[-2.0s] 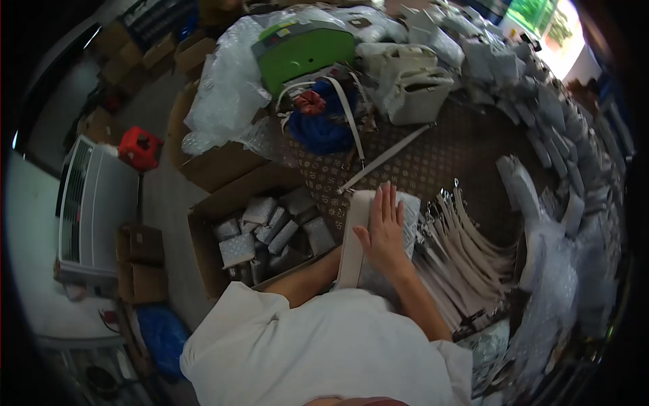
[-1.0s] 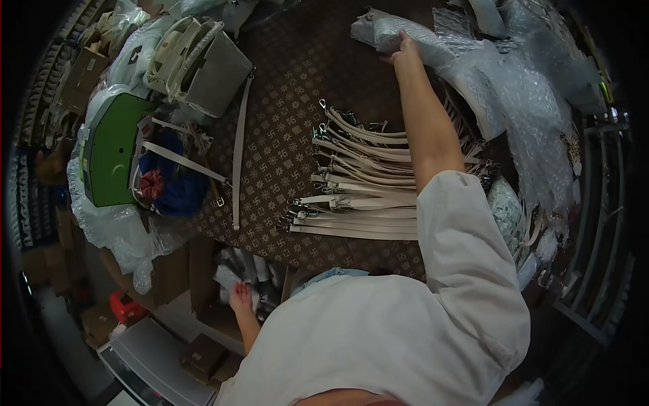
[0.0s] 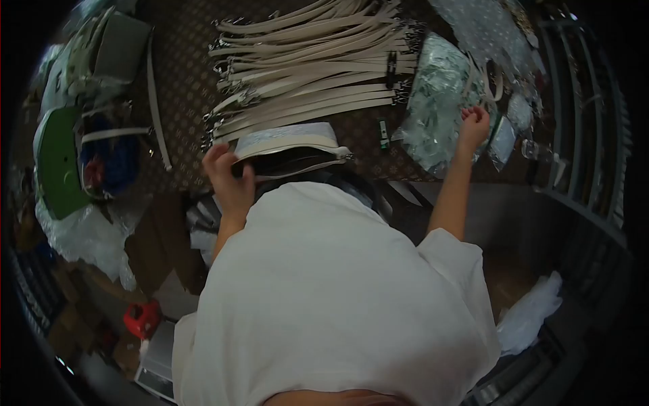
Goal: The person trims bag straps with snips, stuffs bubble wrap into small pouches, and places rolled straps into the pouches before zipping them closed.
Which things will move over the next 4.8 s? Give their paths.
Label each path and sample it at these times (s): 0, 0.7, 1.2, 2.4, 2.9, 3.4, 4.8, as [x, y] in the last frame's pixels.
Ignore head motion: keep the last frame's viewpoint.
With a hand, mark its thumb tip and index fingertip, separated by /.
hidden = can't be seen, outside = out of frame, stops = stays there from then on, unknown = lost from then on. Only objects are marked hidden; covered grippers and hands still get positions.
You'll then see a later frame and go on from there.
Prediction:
white patterned zip pouch: [289, 152] [297, 145] [295, 144] [260, 178] stops
beige strap with metal clasps: hidden hidden hidden [262, 96] [281, 118] [200, 141] [216, 154]
left hand: [243, 163]/[237, 156] [275, 174]/[266, 141] [270, 168]/[260, 139] [224, 134]/[232, 131] [192, 192]/[201, 190] [154, 154]/[138, 147] [205, 191]/[229, 169]
right hand: [471, 109]/[468, 105] [449, 110]/[452, 110] [462, 106]/[463, 111] [303, 54]/[313, 56] [399, 38]/[400, 47] [207, 160]/[222, 145] [265, 159]/[244, 127]

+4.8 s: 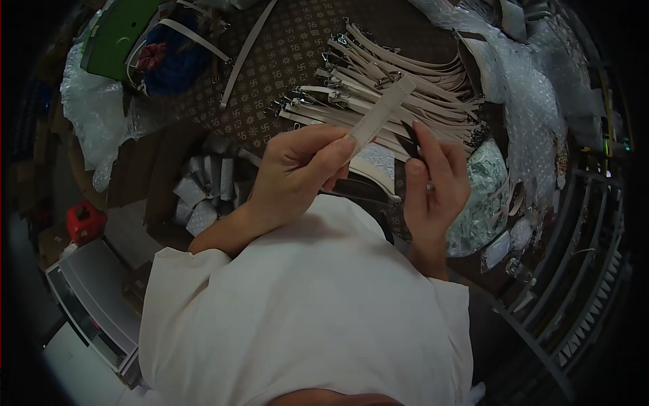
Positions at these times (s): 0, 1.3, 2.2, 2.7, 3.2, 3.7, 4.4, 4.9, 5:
beige strap with metal clasps: [370, 124] [377, 117] [381, 117] [384, 118] [386, 116] [385, 117] [386, 129] [383, 141] [381, 143]
black thread snips: [411, 142] [379, 144] [384, 140] [385, 141] [385, 137] [384, 138] [422, 140] [441, 122] [441, 124]
left hand: [341, 143]/[363, 142] [352, 145]/[371, 133] [350, 148]/[371, 124] [353, 150]/[373, 124] [355, 144]/[374, 124] [354, 144]/[374, 124] [359, 144]/[376, 151] [370, 151]/[376, 163] [367, 156]/[376, 166]
right hand: [407, 156]/[419, 126] [383, 161]/[394, 136] [386, 159]/[400, 132] [391, 161]/[404, 135] [388, 158]/[404, 133] [385, 160]/[402, 132] [395, 133]/[384, 112] [417, 112]/[398, 142] [417, 114]/[398, 145]

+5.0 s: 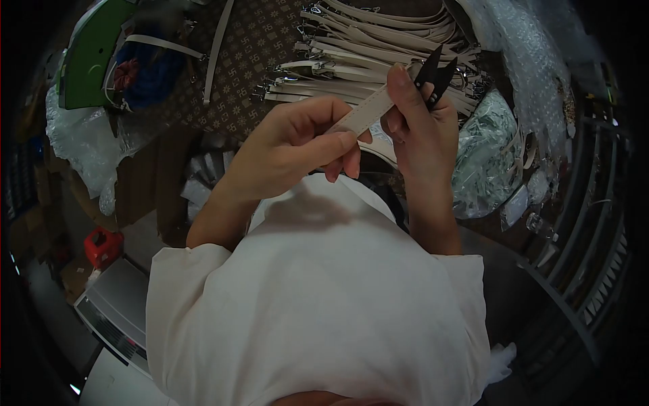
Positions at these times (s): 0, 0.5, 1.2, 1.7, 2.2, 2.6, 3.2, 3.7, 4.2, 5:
beige strap with metal clasps: [365, 112] [356, 123] [338, 98] [341, 95] [341, 93] [341, 96] [344, 93] [342, 92] [312, 79] [336, 116]
black thread snips: [434, 78] [423, 97] [366, 115] [369, 113] [382, 104] [375, 104] [381, 110] [392, 103] [441, 95] hidden
left hand: [351, 130]/[365, 139] [351, 143]/[351, 158] [334, 118]/[351, 125] [331, 115]/[354, 122] [335, 112]/[359, 117] [335, 115]/[354, 105] [331, 117]/[355, 114] [332, 115]/[360, 111] [323, 80]/[335, 95] [292, 109]/[301, 64]
right hand: [402, 71]/[388, 110] [391, 84]/[383, 129] [377, 137]/[382, 103] [378, 136]/[384, 104] [377, 133]/[388, 96] [380, 130]/[388, 95] [383, 134]/[393, 100] [382, 128]/[394, 92] [386, 100]/[387, 80] [370, 123]/[350, 124]

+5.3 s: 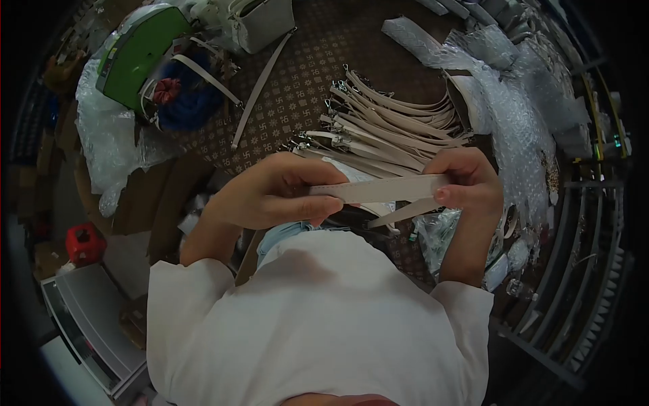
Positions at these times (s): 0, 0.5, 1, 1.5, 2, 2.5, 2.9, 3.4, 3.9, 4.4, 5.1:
white patterned zip pouch: [350, 175] [350, 175] [350, 175] [350, 175] [350, 175] [350, 175] [350, 175] [350, 175] [350, 175] [350, 175] [368, 185]
beige strap with metal clasps: [380, 190] [375, 193] [397, 192] [350, 90] [381, 182] [336, 109] [393, 157] [379, 180] [401, 131] [409, 149] [391, 163]
left hand: [336, 210]/[351, 199] [340, 208]/[358, 197] [359, 200]/[349, 211] [186, 122]/[249, 108] [356, 177]/[374, 196] [301, 107]/[345, 112] [374, 184]/[370, 169] [360, 217]/[361, 196] [369, 169]/[375, 144] [367, 177]/[375, 163] [361, 180]/[373, 163]
right hand: [440, 197]/[425, 182] [436, 210]/[425, 198] [428, 217]/[423, 208] [412, 159]/[412, 128] [396, 186]/[394, 190] [391, 170]/[385, 154] [366, 190]/[361, 202] [366, 198]/[367, 208] [396, 193]/[382, 182] [405, 215]/[387, 199] [378, 188]/[378, 183]

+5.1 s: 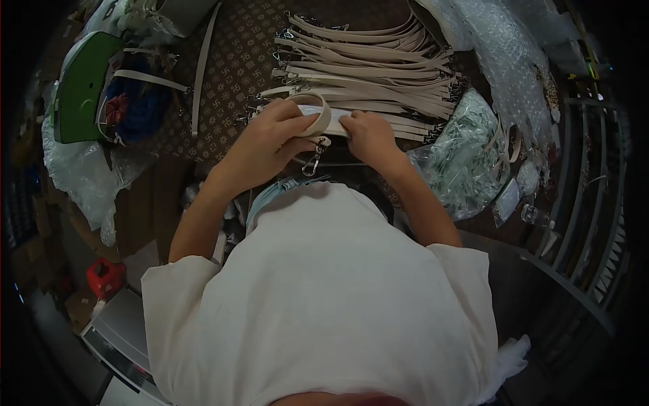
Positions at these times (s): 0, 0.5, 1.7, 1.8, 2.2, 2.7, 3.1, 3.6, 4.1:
white patterned zip pouch: [337, 132] [325, 147] [325, 147] [325, 147] [325, 147] [325, 147] [325, 147] [347, 145] [326, 148]
beige strap with metal clasps: [314, 117] [257, 95] [215, 39] stops
clear bubble wrap sheet: [512, 76] [512, 76] [490, 70] [446, 114] [355, 141] [318, 78] [324, 66] [313, 168] [327, 147]
left hand: [312, 136]/[320, 113] [257, 105]/[258, 97] [294, 112]/[296, 96] [312, 108]/[306, 69] [326, 128]/[326, 64] [263, 74]/[251, 49] [266, 78]/[257, 53] [284, 167]/[295, 153] [283, 164]/[299, 133]
right hand: [349, 133]/[348, 127] [360, 129]/[362, 108] [480, 65]/[476, 61] [454, 79]/[450, 76] [408, 114]/[400, 114] [423, 48]/[375, 40] [377, 80]/[381, 68] [353, 190]/[340, 180] [361, 175]/[356, 152]

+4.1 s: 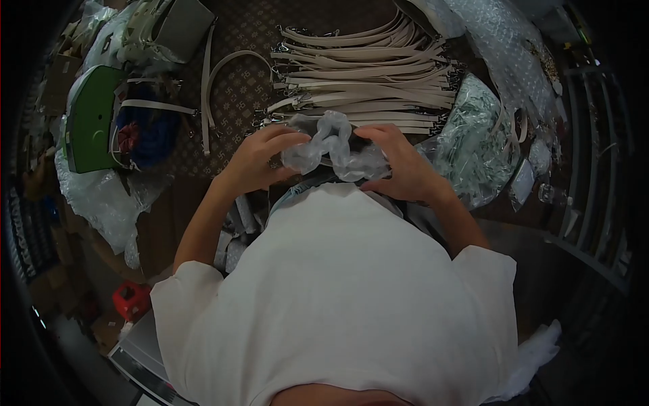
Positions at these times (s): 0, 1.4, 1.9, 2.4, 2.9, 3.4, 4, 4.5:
white patterned zip pouch: [335, 152] [326, 142] [325, 147] [334, 155] stops
beige strap with metal clasps: [233, 55] [233, 55] [228, 64] [272, 92] [273, 96] [180, 53] [305, 145] [234, 96]
clear bubble wrap sheet: [333, 150] hidden hidden [332, 164] stops
left hand: [294, 172]/[305, 141] [331, 183]/[328, 178] [217, 120]/[208, 121] [227, 119]/[222, 118] [191, 146]/[215, 144] [52, 189]/[48, 138] [273, 154]/[285, 155] [158, 121]/[188, 116]
right hand: [370, 174]/[361, 151] [331, 135]/[333, 129] [309, 151]/[302, 129] [250, 90]/[235, 75] [241, 74]/[220, 69] [269, 67]/[270, 53] [330, 105]/[335, 104] [316, 79]/[295, 83]

